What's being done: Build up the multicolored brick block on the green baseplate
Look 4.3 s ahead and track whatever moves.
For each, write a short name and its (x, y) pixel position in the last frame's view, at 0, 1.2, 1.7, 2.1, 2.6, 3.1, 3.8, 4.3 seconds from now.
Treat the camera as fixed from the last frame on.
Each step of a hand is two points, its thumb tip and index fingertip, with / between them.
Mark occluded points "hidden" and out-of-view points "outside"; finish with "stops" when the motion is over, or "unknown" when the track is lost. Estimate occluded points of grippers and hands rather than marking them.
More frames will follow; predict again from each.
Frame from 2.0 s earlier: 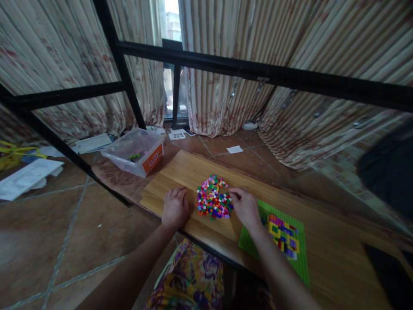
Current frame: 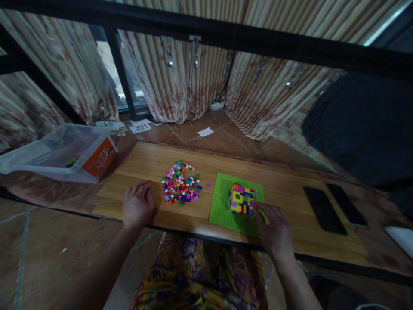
right hand: (256, 210)/(252, 203) (255, 208)/(255, 209) (254, 206)/(259, 206) (259, 205)/(261, 205) (257, 205)/(256, 206) (264, 206)/(261, 208) (183, 182)/(179, 183) (184, 183)/(180, 182)

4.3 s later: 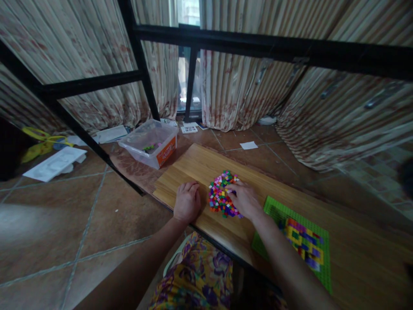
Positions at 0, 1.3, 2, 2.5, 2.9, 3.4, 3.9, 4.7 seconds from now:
yellow brick: (226, 189) (305, 265) (319, 256) (315, 255) (312, 254) hidden hidden hidden
left hand: (197, 191)/(201, 187) (198, 190)/(200, 185) (293, 264)/(304, 250) (299, 268)/(309, 252) (298, 270)/(310, 254) (302, 273)/(313, 255) (299, 272)/(313, 256) (214, 218)/(219, 206)
right hand: (229, 192)/(224, 190) (310, 270)/(303, 260) (324, 261)/(323, 244) (323, 263)/(327, 252) (322, 263)/(312, 253) (321, 251)/(317, 251) (321, 248)/(323, 251) (276, 256)/(269, 250)

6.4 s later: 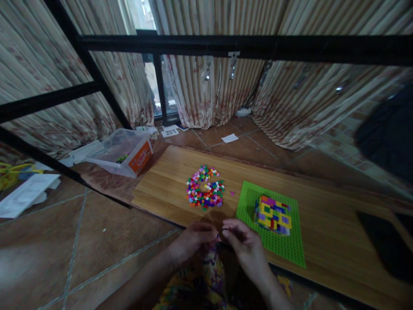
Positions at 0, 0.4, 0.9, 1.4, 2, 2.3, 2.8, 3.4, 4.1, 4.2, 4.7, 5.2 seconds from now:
purple brick: hidden hidden (216, 203) (231, 235) (258, 236) (275, 219) (280, 219) hidden hidden hidden hidden hidden
left hand: (219, 233)/(215, 242) (206, 210)/(208, 213) (203, 210)/(207, 205) (231, 234)/(230, 234) (259, 239)/(256, 234) (268, 237)/(268, 218) (275, 241)/(274, 220) (272, 241)/(273, 219) (238, 232)/(241, 217) (226, 227)/(229, 215) (198, 210)/(203, 205) (199, 211)/(203, 208)
right hand: (225, 229)/(222, 223) (230, 208)/(224, 206) (218, 204)/(219, 204) (230, 236)/(223, 231) (265, 240)/(258, 235) (282, 222)/(275, 220) (286, 220)/(285, 215) (280, 217)/(285, 208) (301, 233)/(300, 226) (296, 239)/(294, 230) (231, 229)/(227, 224) (228, 206)/(224, 205)

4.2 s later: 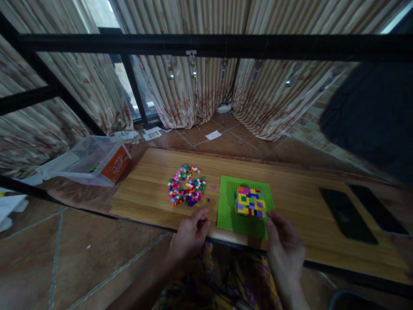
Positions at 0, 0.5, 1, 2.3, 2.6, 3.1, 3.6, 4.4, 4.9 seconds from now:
dark purple brick: (208, 201) (208, 201) (208, 202) (239, 204) (239, 206) (241, 206) (240, 206) hidden hidden
left hand: (208, 223)/(211, 210) (180, 211)/(185, 205) (181, 211)/(186, 208) (237, 226)/(242, 205) (238, 227)/(242, 206) (238, 227)/(242, 205) (239, 226)/(241, 206) (192, 206)/(196, 198) (181, 198)/(185, 194)
right hand: (268, 222)/(268, 214) (212, 224)/(209, 219) (209, 202)/(206, 202) (242, 206)/(239, 204) (243, 206)/(240, 205) (244, 203)/(244, 202) (244, 203)/(244, 201) (259, 223)/(261, 219) (244, 236)/(247, 233)

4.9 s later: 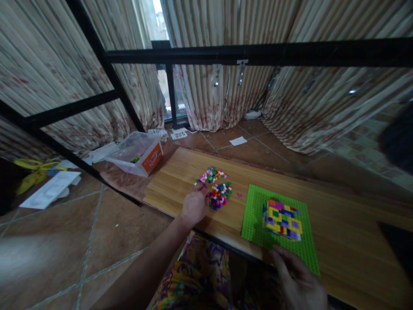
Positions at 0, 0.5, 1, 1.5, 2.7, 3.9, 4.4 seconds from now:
magenta brick: (203, 185) (224, 206) (264, 224) (271, 222) (270, 220) hidden hidden
left hand: (206, 198)/(211, 195) (224, 209)/(228, 209) (263, 225)/(269, 229) (266, 222)/(275, 224) (263, 233)/(271, 220) (245, 214)/(251, 204) (242, 204)/(245, 209)
right hand: (273, 253)/(274, 250) (265, 249)/(263, 246) (275, 254)/(270, 249) (285, 233)/(278, 228) (279, 228)/(275, 222) (277, 236)/(274, 225) (281, 253)/(275, 243)

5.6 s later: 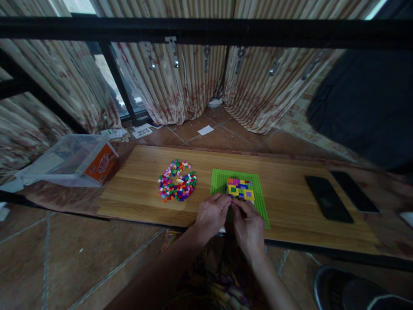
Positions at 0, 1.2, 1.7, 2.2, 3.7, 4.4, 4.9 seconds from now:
small dark brick: hidden hidden hidden (190, 195) (243, 201) (241, 198) (242, 196)
left hand: (229, 203)/(233, 204) (226, 202)/(229, 192) (166, 197)/(164, 188) (139, 180)/(139, 174) stops
right hand: (235, 204)/(230, 201) (233, 198)/(229, 201) (223, 219)/(220, 220) (194, 197)/(189, 195) (245, 204)/(243, 203) (241, 197)/(245, 193) (242, 196)/(246, 190)

